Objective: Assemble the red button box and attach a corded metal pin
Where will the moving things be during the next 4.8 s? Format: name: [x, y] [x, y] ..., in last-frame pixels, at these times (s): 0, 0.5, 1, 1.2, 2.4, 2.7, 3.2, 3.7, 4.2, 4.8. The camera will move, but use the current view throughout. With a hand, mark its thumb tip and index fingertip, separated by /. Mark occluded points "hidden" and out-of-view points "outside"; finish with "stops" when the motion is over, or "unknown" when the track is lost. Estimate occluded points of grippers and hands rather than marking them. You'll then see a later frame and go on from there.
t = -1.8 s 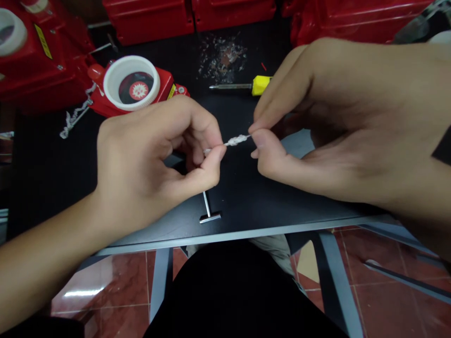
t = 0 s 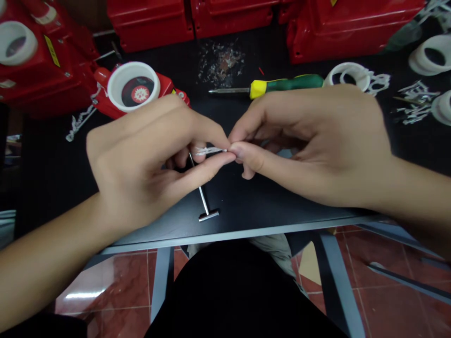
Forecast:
red button box with white ring: [140, 94] [140, 94] [140, 94] [140, 94] [170, 115] [169, 100] [137, 59] [136, 63] stops
metal T-shaped pin: [206, 206] [206, 206] [206, 206] [206, 206] [248, 189] [271, 163] [182, 183] [147, 147] [136, 149] [192, 136]
knotted white cord: [217, 150] [217, 161] [230, 156] [229, 158] [229, 135] [233, 141] [166, 124] [188, 98] [192, 98] [164, 117]
right hand: [229, 155]/[238, 156] [225, 182]/[241, 166] [236, 180]/[258, 161] [235, 180]/[259, 165] [228, 183]/[243, 174] [279, 161]/[272, 164] [192, 201]/[171, 164] [169, 171]/[155, 141] [156, 170]/[152, 142] [203, 162]/[202, 138]

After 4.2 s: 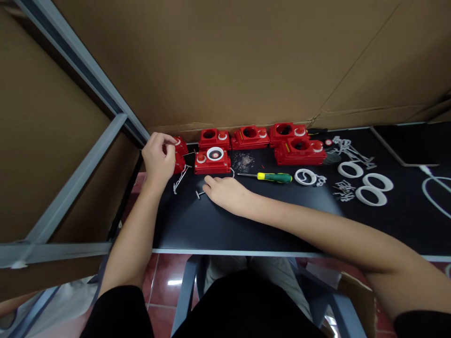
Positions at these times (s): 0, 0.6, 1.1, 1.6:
metal T-shaped pin: [200, 193] [230, 191] [216, 187] [201, 184]
knotted white cord: [232, 173] [216, 179] [227, 184] [228, 172]
left hand: [167, 146]/[175, 146] [185, 153]/[190, 153] [198, 162]/[203, 156] [195, 157]/[199, 153]
right hand: [207, 206]/[207, 191] [234, 206]/[235, 192] [233, 209]/[229, 200] [209, 207]/[210, 191]

